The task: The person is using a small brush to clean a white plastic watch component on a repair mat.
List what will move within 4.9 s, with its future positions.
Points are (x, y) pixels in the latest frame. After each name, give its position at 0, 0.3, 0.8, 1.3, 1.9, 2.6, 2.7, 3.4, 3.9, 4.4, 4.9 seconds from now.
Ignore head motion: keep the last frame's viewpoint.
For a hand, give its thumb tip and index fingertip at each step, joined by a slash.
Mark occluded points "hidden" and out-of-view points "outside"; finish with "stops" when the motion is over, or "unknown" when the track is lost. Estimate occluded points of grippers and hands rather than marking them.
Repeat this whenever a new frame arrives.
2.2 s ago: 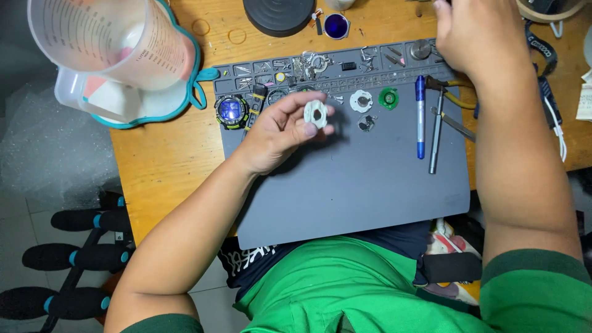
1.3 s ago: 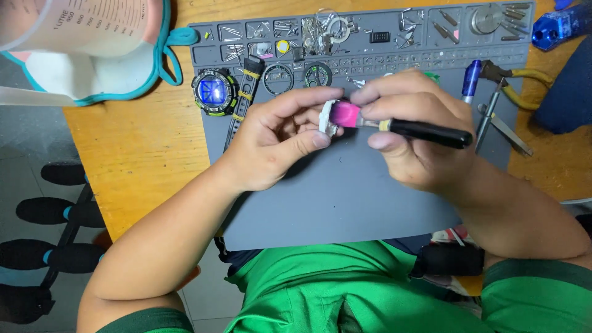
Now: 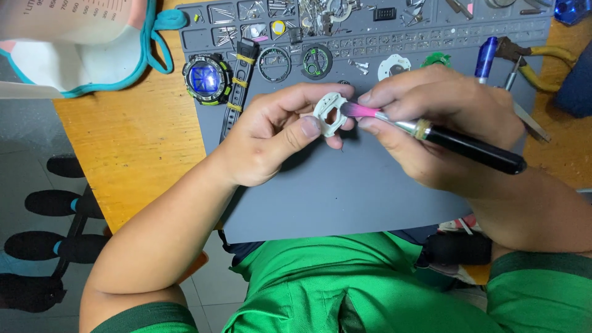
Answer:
pink-bristled brush with black handle: (429, 132) (411, 124) (385, 130) (402, 141) (397, 151) (390, 182) (396, 179) (415, 151) (405, 149) (400, 148) (418, 144)
left hand: (315, 126)/(346, 93) (319, 123)/(345, 91) (320, 117)/(343, 93) (320, 120)/(348, 103) (328, 125)/(346, 103) (331, 131)/(343, 110) (332, 135)/(342, 109) (333, 143)/(339, 86) (323, 127)/(340, 87) (327, 133)/(344, 90) (322, 127)/(336, 77)
right hand: (359, 116)/(396, 111) (360, 103)/(365, 104) (357, 108)/(351, 107) (360, 108)/(360, 110) (357, 115)/(350, 116) (346, 150)/(346, 149) (348, 149)/(352, 152) (352, 129)/(366, 138) (356, 123)/(363, 136) (357, 121)/(363, 135) (364, 120)/(376, 126)

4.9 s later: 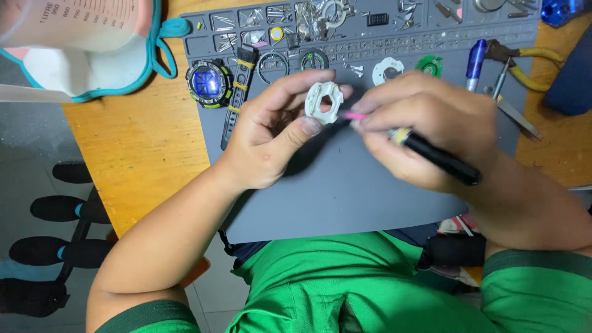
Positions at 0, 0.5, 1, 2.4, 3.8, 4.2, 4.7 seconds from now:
white plastic watch movement holder: (324, 103) (322, 107) (324, 109) (326, 112) (331, 118) (321, 110) (319, 111)
pink-bristled brush with black handle: (407, 139) (409, 129) (396, 149) (396, 140) (379, 133) (372, 122) (368, 120)
left hand: (318, 125)/(330, 79) (316, 129)/(329, 81) (317, 128)/(331, 82) (321, 131)/(332, 88) (326, 140)/(335, 95) (320, 132)/(326, 86) (317, 131)/(324, 87)
right hand: (357, 118)/(368, 123) (360, 109)/(369, 113) (346, 138)/(355, 137) (349, 143)/(348, 129) (339, 143)/(349, 122) (354, 133)/(371, 107) (346, 131)/(360, 108)

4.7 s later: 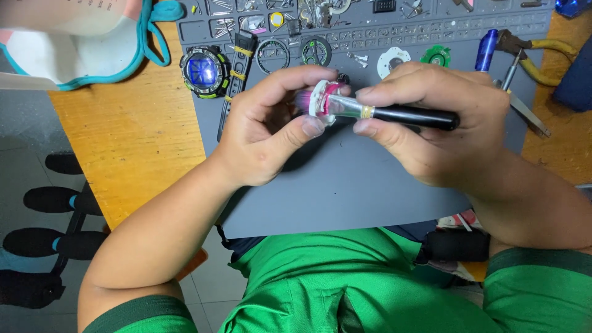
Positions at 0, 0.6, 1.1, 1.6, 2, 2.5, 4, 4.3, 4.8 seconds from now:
white plastic watch movement holder: (322, 102) (327, 104) (327, 111) (322, 111) (317, 100) (326, 124) (320, 104) (322, 103) (316, 105)
pink-bristled brush with black handle: (375, 113) (377, 119) (385, 105) (379, 103) (422, 99) (388, 102) (401, 116) (462, 88) (367, 124)
left hand: (320, 124)/(328, 76) (325, 127)/(332, 79) (329, 134)/(329, 84) (330, 134)/(325, 86) (312, 124)/(320, 73) (307, 126)/(343, 104) (303, 115)/(335, 80) (319, 120)/(331, 74) (336, 121)/(318, 81)
right hand: (351, 124)/(367, 99) (352, 129)/(367, 110) (362, 117)/(377, 91) (360, 111)/(370, 89) (419, 100)/(401, 85) (392, 101)/(368, 100) (388, 121)/(380, 107) (448, 94)/(451, 66) (360, 134)/(364, 115)

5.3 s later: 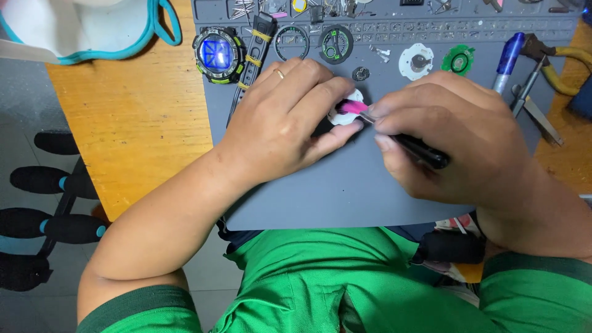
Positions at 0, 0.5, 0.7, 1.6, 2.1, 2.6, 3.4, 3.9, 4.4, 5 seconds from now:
white plastic watch movement holder: (346, 108) (350, 116) (347, 116) (349, 119) (352, 122) (362, 133) (362, 137) (365, 137) (364, 133) (360, 125)
pink-bristled brush with black handle: (388, 132) (381, 142) (381, 136) (371, 126) (367, 130) (391, 139) (377, 144) (389, 147) (389, 142) (416, 144)
left hand: (362, 122)/(348, 87) (363, 132)/(353, 93) (361, 129)/(350, 94) (364, 133)/(356, 97) (365, 139)/(362, 98) (373, 162)/(378, 104) (367, 173)/(369, 115) (375, 172)/(372, 117) (374, 167)/(366, 116) (370, 158)/(361, 106)
right hand: (383, 134)/(383, 128) (376, 145)/(367, 139) (367, 141)/(365, 132) (374, 141)/(373, 119) (363, 149)/(369, 124) (393, 154)/(394, 123) (364, 166)/(389, 142) (384, 181)/(401, 142) (389, 168)/(401, 135) (403, 176)/(437, 127)

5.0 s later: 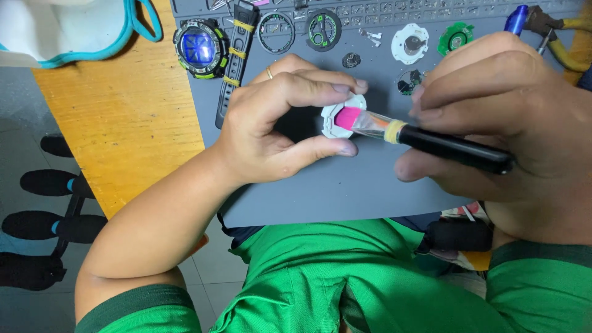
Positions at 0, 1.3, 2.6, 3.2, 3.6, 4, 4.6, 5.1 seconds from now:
white plastic watch movement holder: (343, 116) (331, 100) (321, 90) (323, 93) (317, 81) (319, 84) (330, 87) (331, 90)
pink-bristled brush with black handle: (404, 134) (403, 164) (387, 118) (396, 109) (450, 75) (426, 101) (448, 63) (401, 84)
left hand: (356, 151)/(342, 95) (315, 110)/(348, 62) (294, 77)/(345, 56) (298, 76)/(349, 59) (293, 79)/(338, 45) (298, 85)/(341, 51) (340, 111)/(317, 16) (348, 114)/(326, 30)
right hand: (392, 168)/(425, 114) (410, 174)/(412, 145) (397, 136)/(408, 109) (417, 120)/(433, 91) (450, 81)/(460, 67) (445, 88)/(457, 75) (447, 60)/(459, 49) (403, 79)/(417, 70)

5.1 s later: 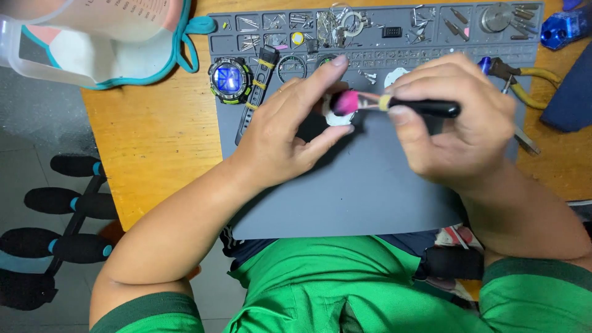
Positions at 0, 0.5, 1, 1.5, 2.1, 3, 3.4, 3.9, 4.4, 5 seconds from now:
pink-bristled brush with black handle: (391, 104) (391, 129) (374, 134) (390, 114) (408, 107) (395, 121) (398, 101) (403, 109) (403, 102) (391, 105)
left hand: (351, 129)/(337, 65) (350, 121)/(332, 70) (344, 119)/(346, 83) (347, 118)/(341, 72) (350, 124)/(339, 75) (349, 138)/(328, 56) (347, 136)/(327, 49) (347, 134)/(331, 47) (347, 134)/(329, 45) (349, 139)/(329, 45)
right hand: (392, 100)/(402, 94) (392, 136)/(402, 118) (386, 136)/(377, 129) (402, 122)/(388, 119) (403, 113)/(410, 100) (397, 129)/(406, 104) (399, 112)/(406, 88) (405, 111)/(411, 91) (400, 111)/(406, 90) (392, 114)/(398, 94)

